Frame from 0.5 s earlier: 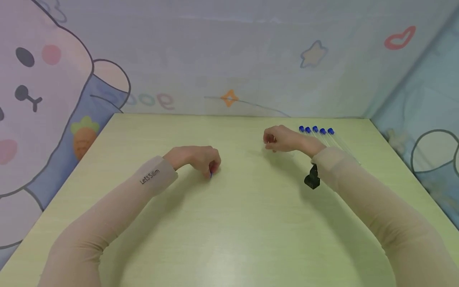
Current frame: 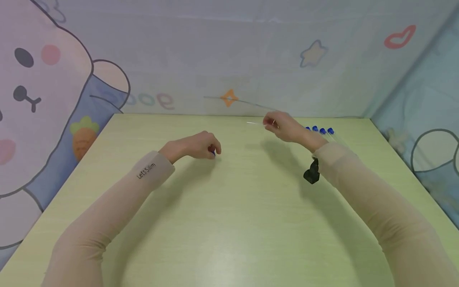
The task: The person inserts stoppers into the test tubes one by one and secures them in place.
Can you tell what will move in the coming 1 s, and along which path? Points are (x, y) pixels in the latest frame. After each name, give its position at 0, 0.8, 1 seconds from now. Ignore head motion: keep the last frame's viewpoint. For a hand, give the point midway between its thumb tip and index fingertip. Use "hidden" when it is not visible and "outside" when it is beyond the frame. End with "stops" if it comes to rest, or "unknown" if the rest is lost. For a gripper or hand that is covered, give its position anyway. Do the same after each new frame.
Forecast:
blue stopper: (214, 154) (216, 126) (217, 122)
left hand: (216, 155) (216, 129) (216, 125)

